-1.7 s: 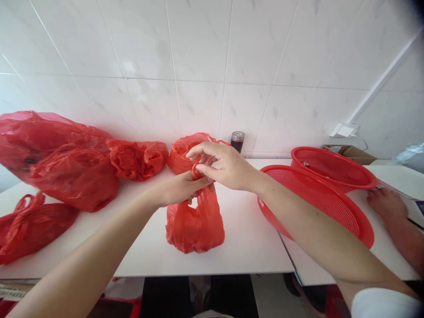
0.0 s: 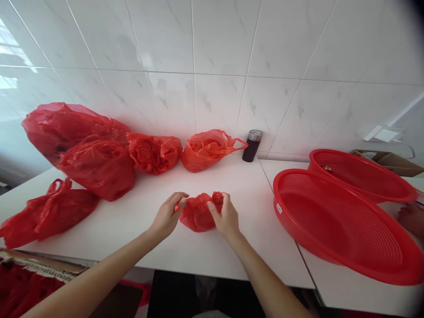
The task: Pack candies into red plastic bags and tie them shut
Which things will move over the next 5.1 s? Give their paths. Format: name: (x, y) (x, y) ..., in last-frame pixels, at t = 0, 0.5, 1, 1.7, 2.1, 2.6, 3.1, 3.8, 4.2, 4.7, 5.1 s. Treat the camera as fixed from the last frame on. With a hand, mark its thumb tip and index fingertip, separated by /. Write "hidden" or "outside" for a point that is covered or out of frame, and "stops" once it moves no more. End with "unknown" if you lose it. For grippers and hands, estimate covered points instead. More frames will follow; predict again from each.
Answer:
small red plastic candy bag: (200, 213) (205, 212) (204, 209) (208, 207) (218, 207) (146, 210) (96, 218) (96, 218) hidden hidden hidden
red bag stuffed with folded bags: (101, 168) (101, 168) (101, 168) (101, 168) (101, 168) (101, 168) (119, 164) (135, 161) (138, 151) (142, 146) (146, 142)
bundle of crumpled red bags: (154, 153) (154, 153) (154, 153) (154, 153) (154, 153) (154, 153) (154, 153) (154, 153) (154, 153) (154, 153) (185, 147)
left hand: (185, 199)/(189, 201) (192, 197)/(192, 201) (193, 199)/(192, 200) (182, 203)/(180, 213) (209, 210)/(211, 197) (159, 208)/(156, 207) unknown
right hand: (211, 202)/(218, 197) (226, 198)/(228, 198) (225, 198)/(225, 198) (231, 192)/(239, 198) (233, 191)/(237, 195) (233, 193)/(237, 191) (232, 194)/(235, 192) (230, 193)/(233, 193) stops

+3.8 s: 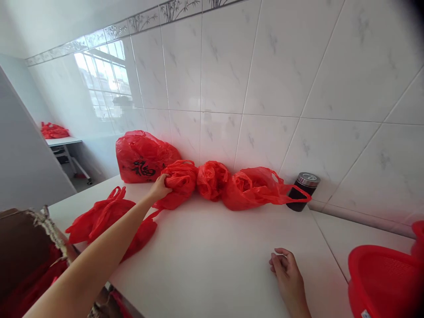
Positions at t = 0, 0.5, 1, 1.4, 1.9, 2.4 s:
red bag stuffed with folded bags: (176, 183) (181, 174) (186, 171) (190, 169) stops
bundle of crumpled red bags: (213, 180) (213, 180) (213, 180) (228, 180) stops
left hand: (173, 184)/(170, 177) (178, 174)/(173, 165) unknown

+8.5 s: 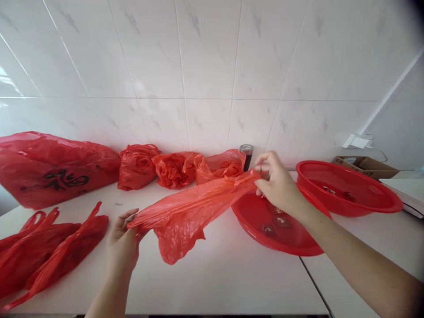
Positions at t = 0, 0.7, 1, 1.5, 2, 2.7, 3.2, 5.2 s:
small red plastic candy bag: (189, 215) (191, 265) (190, 275) (189, 278) (216, 280) (225, 279) (227, 283) (199, 264)
left hand: (149, 219)/(141, 211) (174, 244)/(169, 240) (170, 254)/(174, 249) (143, 255)/(163, 246) (183, 254)/(198, 251) (192, 255)/(202, 248) (193, 255)/(206, 251) (124, 228)/(102, 251)
right hand: (252, 177)/(253, 168) (214, 237)/(207, 233) (207, 244)/(200, 239) (240, 266)/(223, 255) (272, 225)/(260, 198) (277, 227)/(264, 199) (285, 245)/(269, 219) (246, 190)/(231, 183)

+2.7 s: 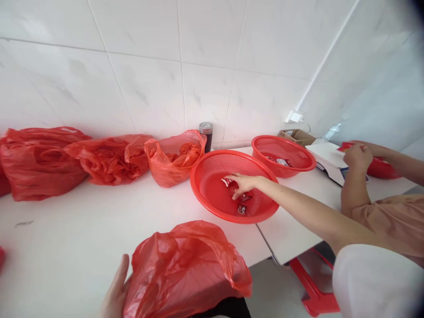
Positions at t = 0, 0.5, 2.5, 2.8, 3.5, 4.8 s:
small red plastic candy bag: (185, 269) (189, 272) (116, 303) (138, 274) (122, 284) (92, 300)
left hand: (141, 262)/(159, 245) (145, 260)/(164, 247) outside outside outside/(14, 232) outside/(21, 210)
right hand: (236, 201)/(225, 177) (243, 214)/(230, 194) (183, 179)/(161, 173) (147, 191)/(104, 188) (176, 283)/(168, 226) (124, 202)/(136, 203)

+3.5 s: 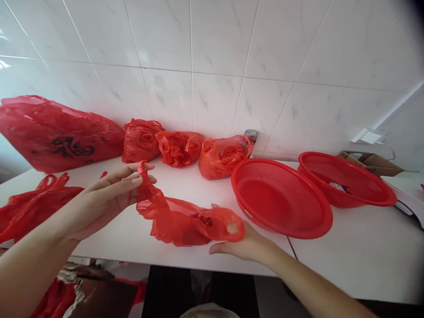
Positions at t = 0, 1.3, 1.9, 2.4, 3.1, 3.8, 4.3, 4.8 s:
small red plastic candy bag: (185, 223) (185, 215) (173, 215) (176, 204) (187, 214) (182, 206) (179, 210) (183, 205)
left hand: (142, 176)/(152, 169) (147, 178)/(155, 159) (183, 165)/(180, 181) (177, 161)/(182, 179) (183, 193)/(188, 186) (153, 207)/(162, 213) (171, 192)/(174, 195) (163, 200)/(168, 198)
right hand: (213, 245)/(211, 203) (207, 166)/(210, 170) (187, 173)/(184, 168) (195, 166)/(193, 167) (190, 182)/(181, 181) (204, 179)/(203, 186) (188, 187)/(186, 191) (199, 184)/(197, 187)

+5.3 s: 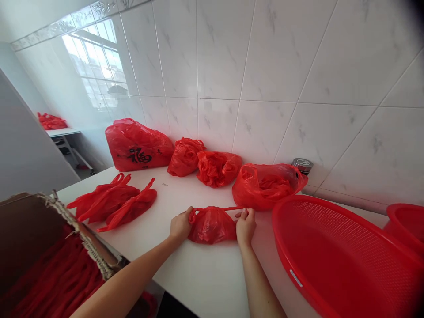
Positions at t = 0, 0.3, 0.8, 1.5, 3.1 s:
small red plastic candy bag: (131, 208) (131, 208) (131, 208) (131, 208) (121, 199)
small red plastic candy bag: (212, 225) (213, 225) (216, 232) (139, 221) (130, 218)
left hand: (189, 219)/(194, 216) (196, 211)/(193, 215) (219, 219)/(218, 217) (145, 200)/(143, 202) (119, 191)/(111, 191)
right hand: (245, 209)/(242, 214) (247, 208)/(245, 213) (246, 208)/(243, 209) (240, 210)/(240, 210) (234, 210)/(235, 211)

